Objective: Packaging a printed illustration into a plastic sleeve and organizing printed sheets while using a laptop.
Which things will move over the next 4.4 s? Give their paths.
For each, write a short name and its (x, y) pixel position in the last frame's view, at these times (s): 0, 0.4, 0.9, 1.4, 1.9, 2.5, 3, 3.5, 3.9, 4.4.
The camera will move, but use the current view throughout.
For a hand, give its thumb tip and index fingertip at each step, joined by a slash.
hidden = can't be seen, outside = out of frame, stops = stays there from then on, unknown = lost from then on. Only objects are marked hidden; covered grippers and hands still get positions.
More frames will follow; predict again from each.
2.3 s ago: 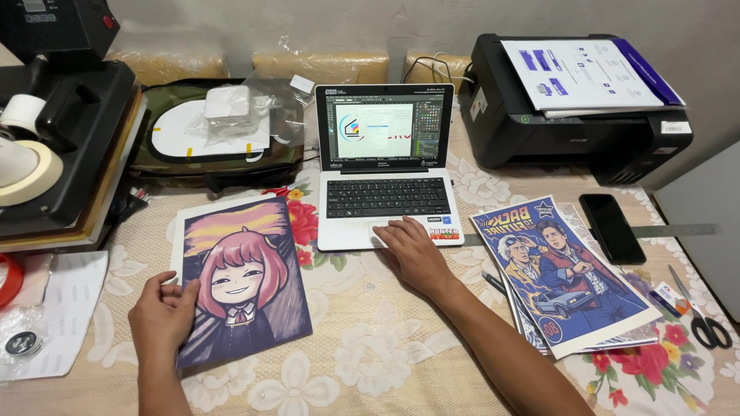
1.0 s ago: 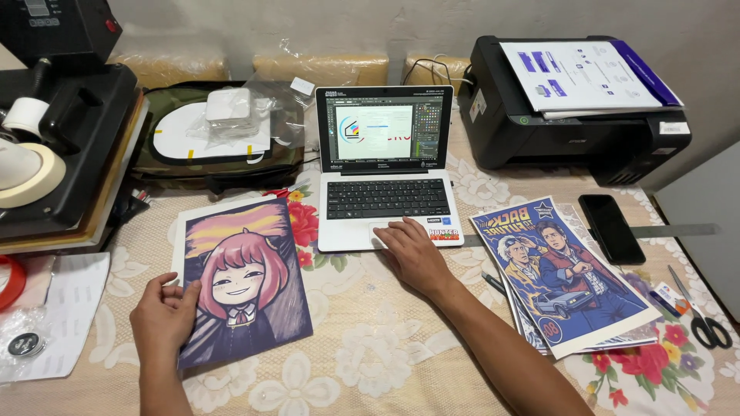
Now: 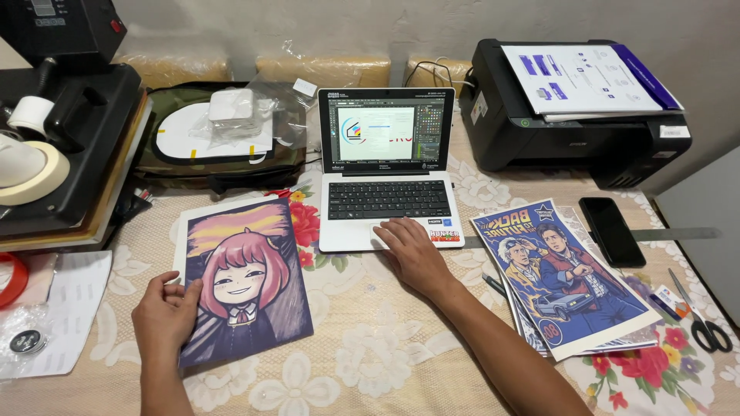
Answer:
pink-haired anime girl print: (245, 283) (245, 283) (245, 283) (245, 283) (245, 279) (257, 278) (263, 301) (269, 317) (285, 223) (212, 288)
left hand: (197, 283)/(180, 278) (197, 282)/(181, 278) (197, 283)/(180, 278) (197, 282)/(180, 278) (194, 281)/(180, 275) (209, 285)/(200, 266) (209, 317)/(202, 292) (232, 336)/(244, 303) (239, 319)/(242, 291) (174, 297)/(150, 268)
right hand: (381, 249)/(374, 231) (380, 251)/(368, 236) (381, 251)/(377, 229) (382, 249)/(377, 227) (377, 255)/(370, 236) (334, 351)/(326, 301) (327, 341)/(308, 329) (331, 331)/(314, 318) (341, 255)/(337, 251) (291, 312)/(304, 281)

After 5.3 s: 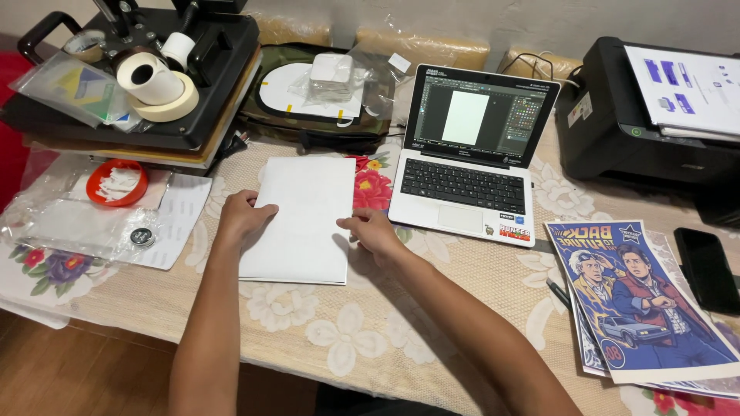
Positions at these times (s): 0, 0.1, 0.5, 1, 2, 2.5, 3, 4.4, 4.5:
pink-haired anime girl print: (299, 220) (299, 220) (301, 219) (304, 218) (312, 205) (324, 156) (324, 162) (384, 160) (396, 156)
white backing sheet: hidden hidden hidden hidden hidden hidden hidden (431, 197) (458, 190)
left hand: (273, 210)/(257, 199) (275, 211)/(258, 200) (282, 198)/(254, 198) (282, 183)/(249, 188) (274, 183)/(262, 150) (302, 139)/(287, 121) (311, 175)/(284, 150) (355, 257)/(341, 222) (367, 264)/(359, 226)
right hand: (337, 222)/(354, 216) (336, 225)/(353, 217) (336, 218)/(358, 209) (336, 211)/(354, 198) (360, 197)/(368, 176) (358, 157)/(376, 136) (347, 175)/(368, 157) (474, 190)/(490, 176) (493, 189)/(514, 172)

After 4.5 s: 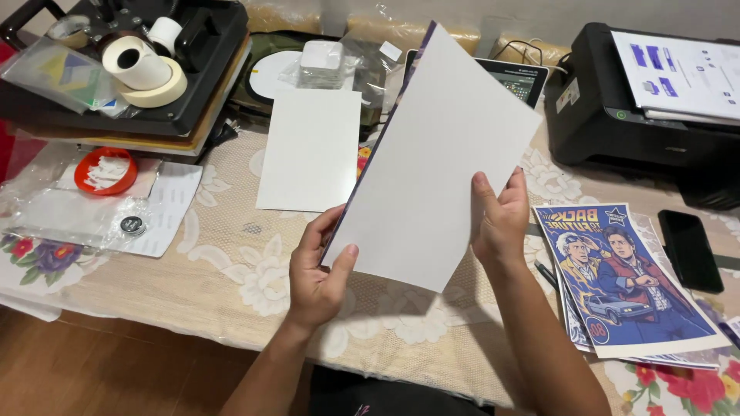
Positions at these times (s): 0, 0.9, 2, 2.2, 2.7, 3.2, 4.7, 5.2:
pink-haired anime girl print: (379, 139) hidden (465, 225) (448, 250) (413, 271) (414, 280) (420, 299) (419, 299)
white backing sheet: (432, 164) (449, 218) hidden hidden hidden hidden hidden hidden
left hand: (350, 245)/(343, 208) (386, 236)/(388, 227) (411, 210)/(404, 208) (401, 200)/(395, 192) (390, 216)/(386, 199) (384, 228)/(377, 196) (383, 230)/(381, 208) (384, 230)/(383, 211)
right hand: (475, 171)/(497, 155) (471, 226)/(513, 204) (450, 208)/(425, 205) (474, 207)/(435, 205) (472, 227)/(469, 205) (461, 230)/(472, 210) (479, 236)/(480, 225) (478, 236)/(479, 226)

